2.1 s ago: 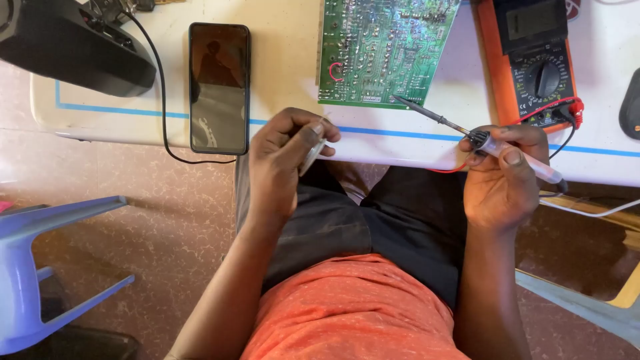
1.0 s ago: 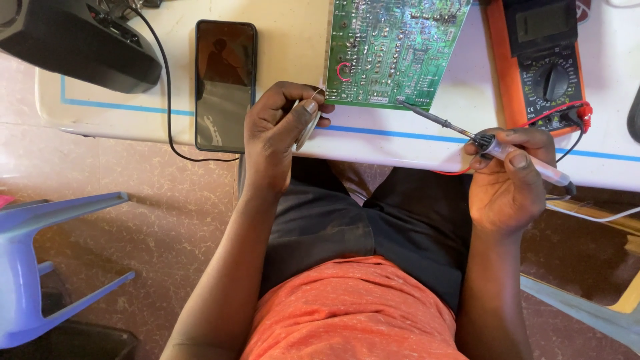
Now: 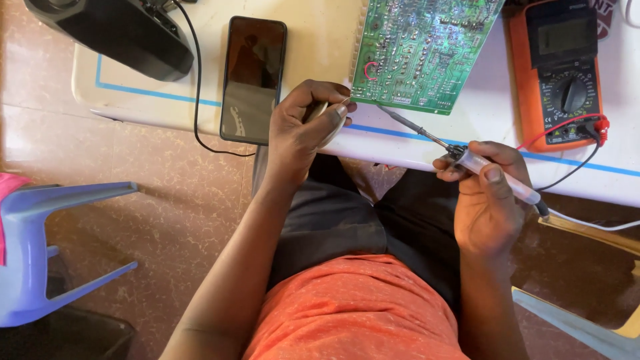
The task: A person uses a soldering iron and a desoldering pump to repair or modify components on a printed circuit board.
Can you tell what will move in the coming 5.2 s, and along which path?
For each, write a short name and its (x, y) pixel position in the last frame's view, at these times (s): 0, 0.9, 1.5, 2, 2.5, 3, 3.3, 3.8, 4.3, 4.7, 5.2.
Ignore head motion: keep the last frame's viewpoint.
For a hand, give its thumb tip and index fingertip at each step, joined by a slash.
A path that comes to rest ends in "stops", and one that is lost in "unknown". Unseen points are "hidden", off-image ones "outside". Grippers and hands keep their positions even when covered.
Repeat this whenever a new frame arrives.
left hand: (341, 112)/(341, 104) (354, 114)/(346, 118) (355, 116)/(347, 117) (357, 116)/(349, 118) (351, 117)/(347, 119) stops
right hand: (491, 169)/(474, 148) (488, 161)/(472, 143) (491, 164)/(477, 144) (487, 164)/(473, 145) (483, 167)/(472, 148) (476, 172)/(469, 152) (473, 177)/(473, 157) (463, 183)/(460, 166) (473, 185)/(468, 164) (472, 180)/(469, 159) (471, 182)/(465, 160)

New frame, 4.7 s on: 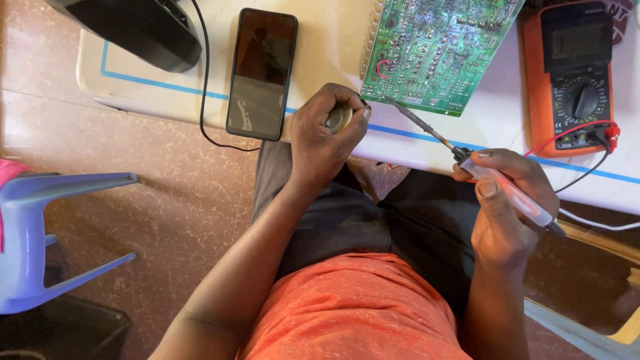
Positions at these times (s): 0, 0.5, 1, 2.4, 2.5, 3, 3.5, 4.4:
soldering iron with translucent handle: (468, 161) (466, 162) (470, 160) (467, 153) (468, 153) (467, 155) (475, 157) (452, 165)
right hand: (484, 182)/(481, 160) (483, 183)/(477, 161) (489, 182)/(487, 160) (496, 174)/(485, 151) (496, 170)/(485, 150) (498, 174)/(486, 151) (505, 180)/(496, 155) (467, 192)/(468, 164)

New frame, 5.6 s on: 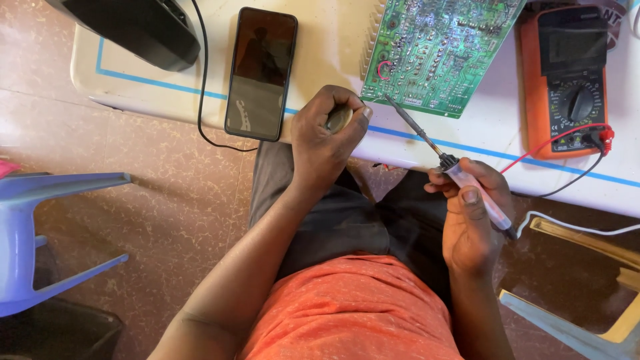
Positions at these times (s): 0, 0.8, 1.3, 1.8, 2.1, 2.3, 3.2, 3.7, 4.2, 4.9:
soldering iron with translucent handle: (450, 165) (449, 164) (452, 165) (489, 167) (504, 155) (496, 149) (505, 148) (488, 159) (493, 155) (539, 135)
left hand: (362, 107)/(358, 109) (370, 108)/(360, 109) (355, 107)/(347, 107) (356, 118)/(356, 116) (357, 115)/(355, 113) (356, 108)/(352, 107) (355, 105)/(359, 72) (361, 113)/(357, 73) (361, 118)/(357, 75) (361, 120)/(361, 73)
right hand: (470, 192)/(466, 164) (469, 188)/(465, 161) (476, 192)/(468, 162) (518, 177)/(504, 163) (524, 166)/(522, 152) (515, 158)/(512, 145) (528, 153)/(519, 143) (513, 162)/(501, 151) (517, 159)/(507, 147) (553, 158)/(561, 131)

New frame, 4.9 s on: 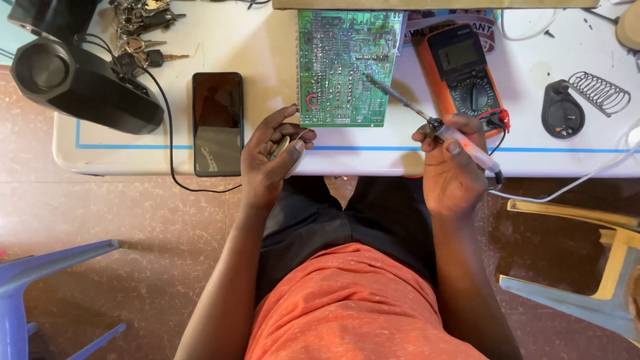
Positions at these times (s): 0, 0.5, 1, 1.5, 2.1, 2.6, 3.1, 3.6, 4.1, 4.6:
soldering iron with translucent handle: (438, 127) (470, 104) (464, 98) (466, 99) (460, 101) stops
right hand: (451, 143)/(453, 121) (484, 103)/(482, 98) (477, 97)/(474, 92) (477, 98)/(477, 95) (469, 103)/(475, 99) (468, 104)/(473, 99) (478, 104)/(483, 99) (475, 103)/(479, 98) stops

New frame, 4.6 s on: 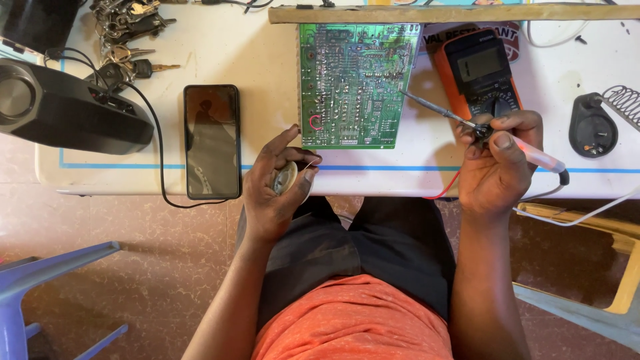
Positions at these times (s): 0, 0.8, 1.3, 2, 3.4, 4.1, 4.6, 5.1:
soldering iron with translucent handle: (484, 131) (484, 131) (482, 134) (495, 143) (502, 143) (496, 143) stops
right hand: (497, 135)/(502, 130) (496, 137)/(504, 131) (491, 141)/(501, 135) (496, 149)/(507, 144) (498, 153)/(504, 144) (493, 154)/(499, 146) stops

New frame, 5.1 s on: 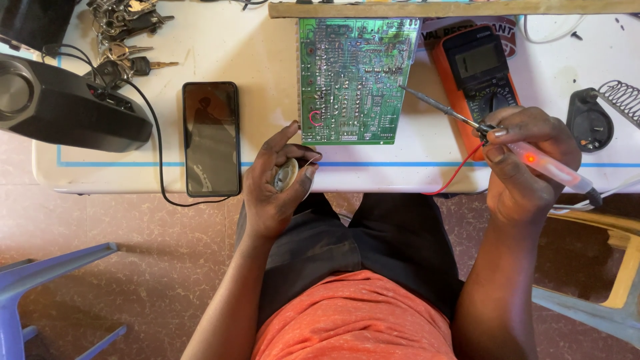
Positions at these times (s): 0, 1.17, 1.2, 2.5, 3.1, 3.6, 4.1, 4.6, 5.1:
soldering iron with translucent handle: (495, 136) (538, 138) (545, 145) (492, 144) (487, 157) (504, 161) (482, 164) (477, 160) (474, 157)
small spool of solder wire: (286, 174) (282, 180) (284, 181) hidden hidden (338, 136) (277, 155) (289, 166) (300, 172)
left hand: (311, 168)/(296, 125) (297, 166)/(302, 160) (299, 169)/(305, 163) (381, 88)/(384, 101) (385, 86)/(384, 97) (363, 109)/(363, 112) (289, 143)/(290, 139) (303, 152)/(303, 151) (312, 152)/(312, 154)
right hand: (492, 147)/(497, 139) (553, 144)/(549, 134) (558, 151)/(555, 141) (503, 146)/(499, 135) (481, 156)/(491, 151) (505, 162)/(514, 154) (483, 165)/(491, 155) (478, 164)/(486, 154) (474, 164)/(483, 151)

